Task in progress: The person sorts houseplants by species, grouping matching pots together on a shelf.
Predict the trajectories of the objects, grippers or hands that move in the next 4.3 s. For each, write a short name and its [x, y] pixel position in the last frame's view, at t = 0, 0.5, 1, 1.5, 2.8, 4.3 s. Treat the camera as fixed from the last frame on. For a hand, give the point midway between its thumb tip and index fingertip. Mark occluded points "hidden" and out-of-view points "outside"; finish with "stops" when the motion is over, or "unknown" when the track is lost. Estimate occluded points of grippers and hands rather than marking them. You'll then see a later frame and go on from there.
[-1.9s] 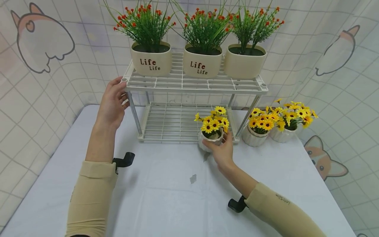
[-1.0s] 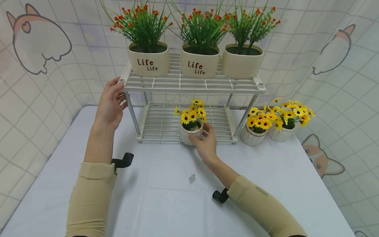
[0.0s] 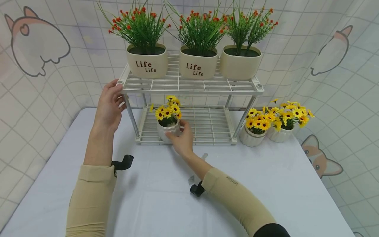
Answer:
white pot of yellow flowers: [168, 121] [159, 119] stops
right hand: [173, 126] [165, 123] [165, 126] [174, 136] [245, 136] [252, 128]

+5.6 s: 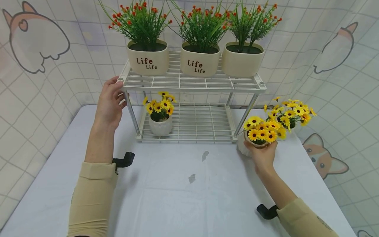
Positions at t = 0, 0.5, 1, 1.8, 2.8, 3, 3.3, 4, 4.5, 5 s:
white pot of yellow flowers: [256, 137] [246, 142] [223, 139] [202, 128] [194, 119] [193, 118] stops
right hand: [254, 136] [240, 140] [219, 138] [200, 129] [195, 122] [194, 120] [192, 118] [196, 125] [214, 143] [243, 140]

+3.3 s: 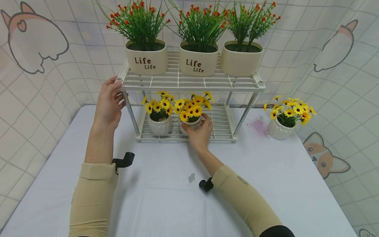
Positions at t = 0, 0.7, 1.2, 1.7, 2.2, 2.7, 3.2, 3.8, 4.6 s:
right hand: [192, 118] [196, 125] [213, 142] [243, 139] [266, 133] [282, 124] [282, 122] [280, 122] [280, 124]

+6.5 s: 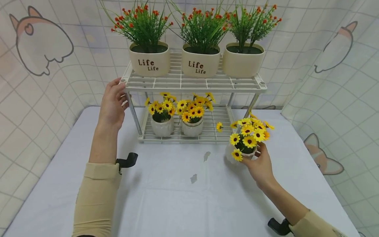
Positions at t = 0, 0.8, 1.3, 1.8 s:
white pot of yellow flowers: [246, 143] [226, 126] [222, 118] [223, 116]
right hand: [244, 145] [224, 128] [220, 121] [221, 118]

